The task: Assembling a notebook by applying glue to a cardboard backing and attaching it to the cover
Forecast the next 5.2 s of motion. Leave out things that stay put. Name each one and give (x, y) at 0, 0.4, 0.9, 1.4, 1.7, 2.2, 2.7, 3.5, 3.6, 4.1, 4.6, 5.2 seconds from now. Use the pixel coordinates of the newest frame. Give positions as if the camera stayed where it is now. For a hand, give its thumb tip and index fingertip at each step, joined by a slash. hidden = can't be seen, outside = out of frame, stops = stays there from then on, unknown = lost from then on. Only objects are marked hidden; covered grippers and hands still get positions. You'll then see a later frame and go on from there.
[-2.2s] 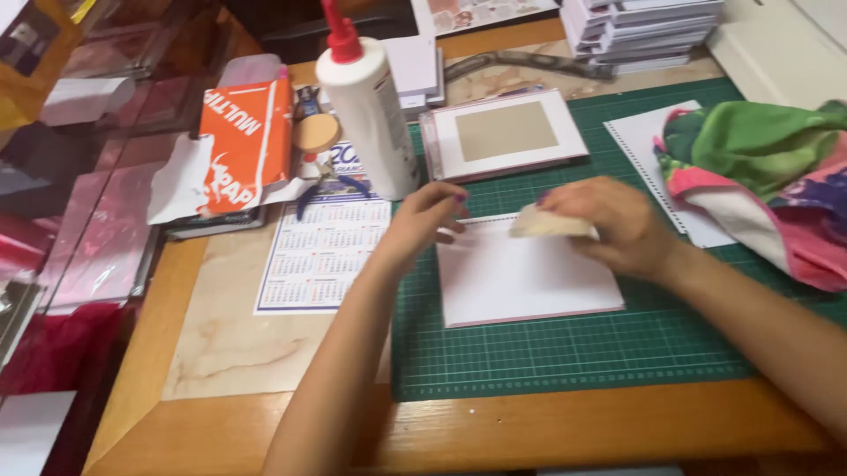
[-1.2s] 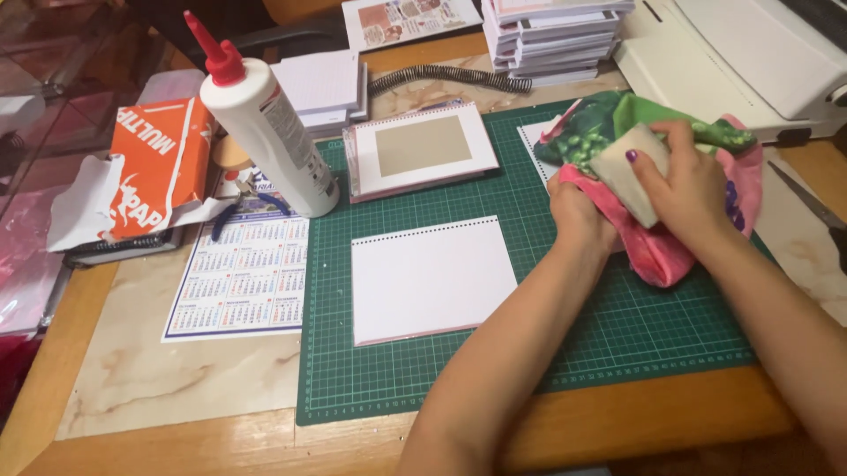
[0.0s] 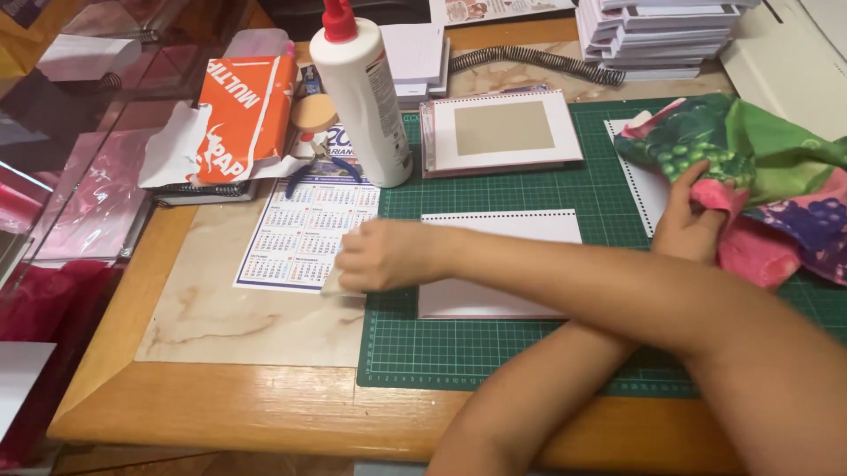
pink and green printed cloth: (748, 185) (741, 190) (770, 180) (749, 185) (742, 169) (732, 208) (690, 229) (699, 237) (700, 237) (703, 234) stops
left hand: (707, 208)/(698, 156) (679, 177)/(678, 153) (680, 152)/(678, 123) (655, 147)/(659, 168) (697, 172)/(693, 153) (524, 273)/(543, 232) (521, 276)/(530, 240) stops
right hand: (347, 277)/(359, 274) (420, 245)/(417, 242) (693, 196)/(699, 158) (740, 166)/(734, 168) (755, 133)/(772, 117) (627, 271)/(592, 269) (561, 323)/(546, 314) (631, 316)/(608, 325) (632, 313)/(611, 323) (618, 302)/(582, 308) (670, 276)/(626, 257) (649, 296)/(627, 260)

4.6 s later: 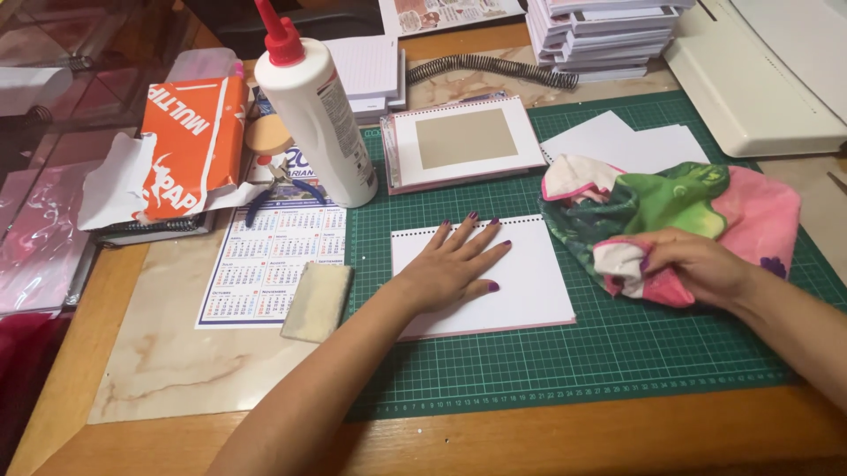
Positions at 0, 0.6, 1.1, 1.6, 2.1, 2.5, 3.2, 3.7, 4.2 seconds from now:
pink and green printed cloth: (675, 225) (674, 227) (672, 231) (675, 229) (673, 229) (646, 242) (653, 241) (671, 243) (673, 238)
left hand: (495, 284)/(508, 244) (496, 283)/(509, 243) (495, 285)/(507, 244) (497, 284)/(509, 243) (496, 285)/(509, 243) (500, 286)/(506, 247) (496, 287)/(509, 245) (524, 285)/(527, 231) (593, 212)/(594, 219)
right hand: (643, 271)/(599, 256) (625, 292)/(600, 258) (602, 307)/(579, 322) (607, 301)/(586, 313) (607, 308)/(579, 322) (531, 324)/(504, 329) (564, 321)/(544, 335) (634, 260)/(601, 243) (690, 190)/(679, 171)

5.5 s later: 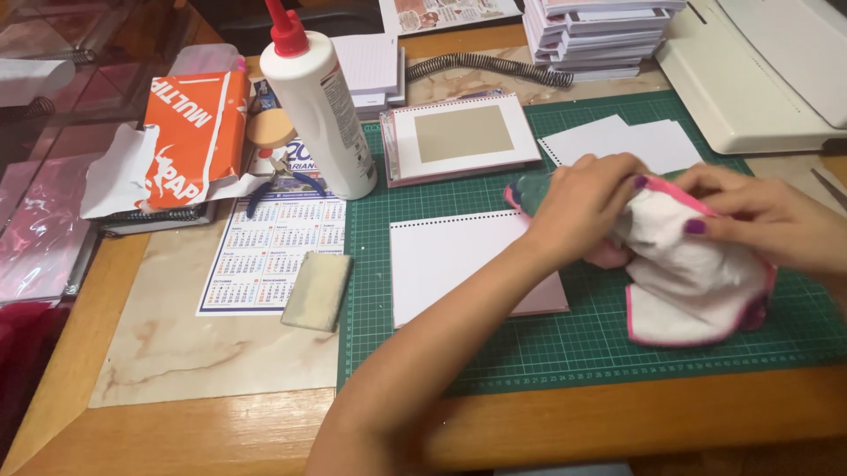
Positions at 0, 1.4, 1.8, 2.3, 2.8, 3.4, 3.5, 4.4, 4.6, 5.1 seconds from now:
pink and green printed cloth: (678, 254) (615, 264) (623, 265) (634, 263) (639, 264) (692, 264) (696, 262) (563, 247) (550, 244) (493, 250)
left hand: (636, 181)/(643, 183) (464, 283)/(481, 251) (464, 285)/(482, 250) (466, 284)/(485, 250) (466, 285)/(484, 250) (465, 286)/(484, 252) (464, 286)/(483, 252) (557, 356)/(541, 318) (552, 351)/(532, 344) (529, 351)/(528, 335)
right hand: (692, 228)/(663, 237) (506, 312)/(509, 311) (528, 316)/(530, 318) (540, 308)/(549, 315) (540, 303)/(545, 308) (621, 300)/(617, 316) (616, 286)/(619, 306) (500, 301)/(507, 304) (482, 304)/(495, 305) (409, 313)/(428, 303)

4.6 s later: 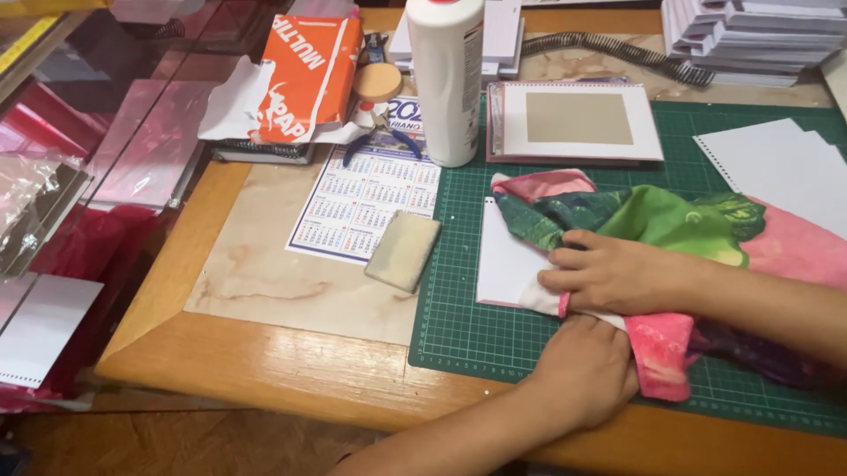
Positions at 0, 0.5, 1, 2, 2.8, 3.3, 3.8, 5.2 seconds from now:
pink and green printed cloth: (668, 251) (607, 245) (629, 243) (605, 246) (674, 214) (738, 239) (798, 262) (758, 241)
left hand: (642, 365)/(616, 352) (617, 359)/(616, 342) (578, 341)/(574, 325) (570, 351)/(581, 307) (526, 289)/(545, 260) (562, 274)/(577, 243) (572, 289)/(585, 246) (575, 299)/(587, 252)
right hand: (573, 300)/(586, 304) (499, 291)/(518, 286) (548, 275)/(551, 276) (504, 294)/(522, 289) (693, 197)/(681, 167) unknown

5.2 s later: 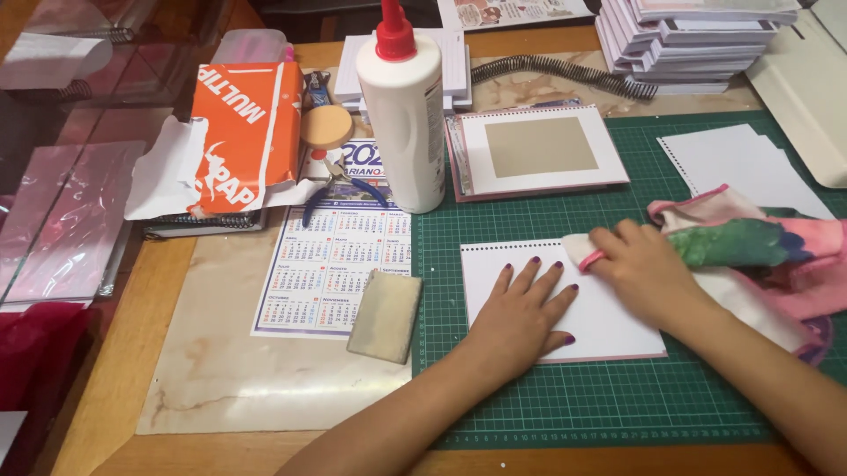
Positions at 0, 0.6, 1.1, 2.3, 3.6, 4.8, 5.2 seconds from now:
pink and green printed cloth: (735, 262) (777, 266) (759, 260) (699, 263) (661, 246) (638, 240) (647, 275)
left hand: (570, 340)/(573, 288) (570, 340)/(572, 286) (568, 340)/(571, 288) (571, 338)/(572, 285) (569, 334)/(570, 287) (565, 334)/(561, 299) (492, 277)/(513, 238)
right hand: (599, 270)/(593, 263) (654, 248)/(668, 249) (633, 260)/(647, 259) (622, 223)/(621, 229) (529, 258)/(538, 258) (490, 249)/(500, 247) (625, 233)/(598, 224)

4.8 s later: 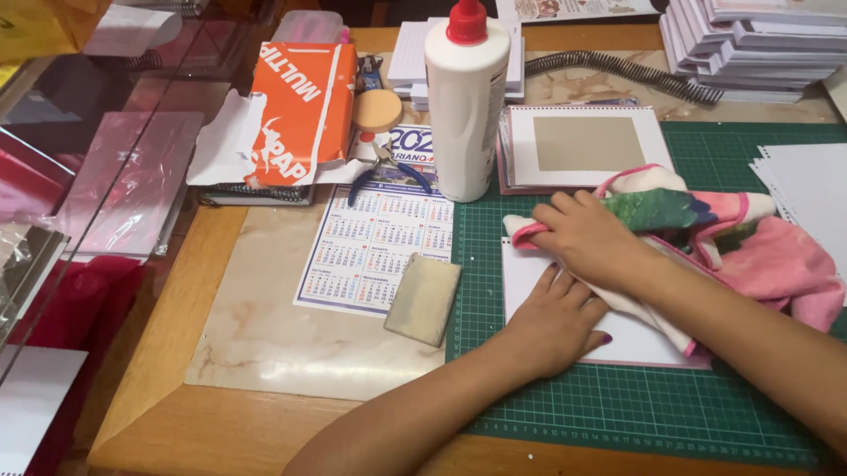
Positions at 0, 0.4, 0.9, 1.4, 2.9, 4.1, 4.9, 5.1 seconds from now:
pink and green printed cloth: (701, 245) (707, 282) outside outside outside stops
white-lined punched notebook cover: (602, 304) (602, 304) (605, 298) (593, 294) (606, 295) (651, 167) (655, 153) (653, 153)
left hand: (607, 335)/(605, 300) (537, 270)/(562, 232) (577, 308)/(588, 255) (622, 320)/(633, 265) (510, 244)/(507, 209) (555, 194)/(559, 201) (641, 229)/(638, 220) (631, 216)/(636, 228)
right hand: (537, 242)/(547, 241) (683, 238)/(655, 226) outside (785, 227)/(758, 219) (676, 313)/(672, 261) (735, 180)/(756, 148) (745, 173)/(773, 144) (745, 174)/(772, 146)

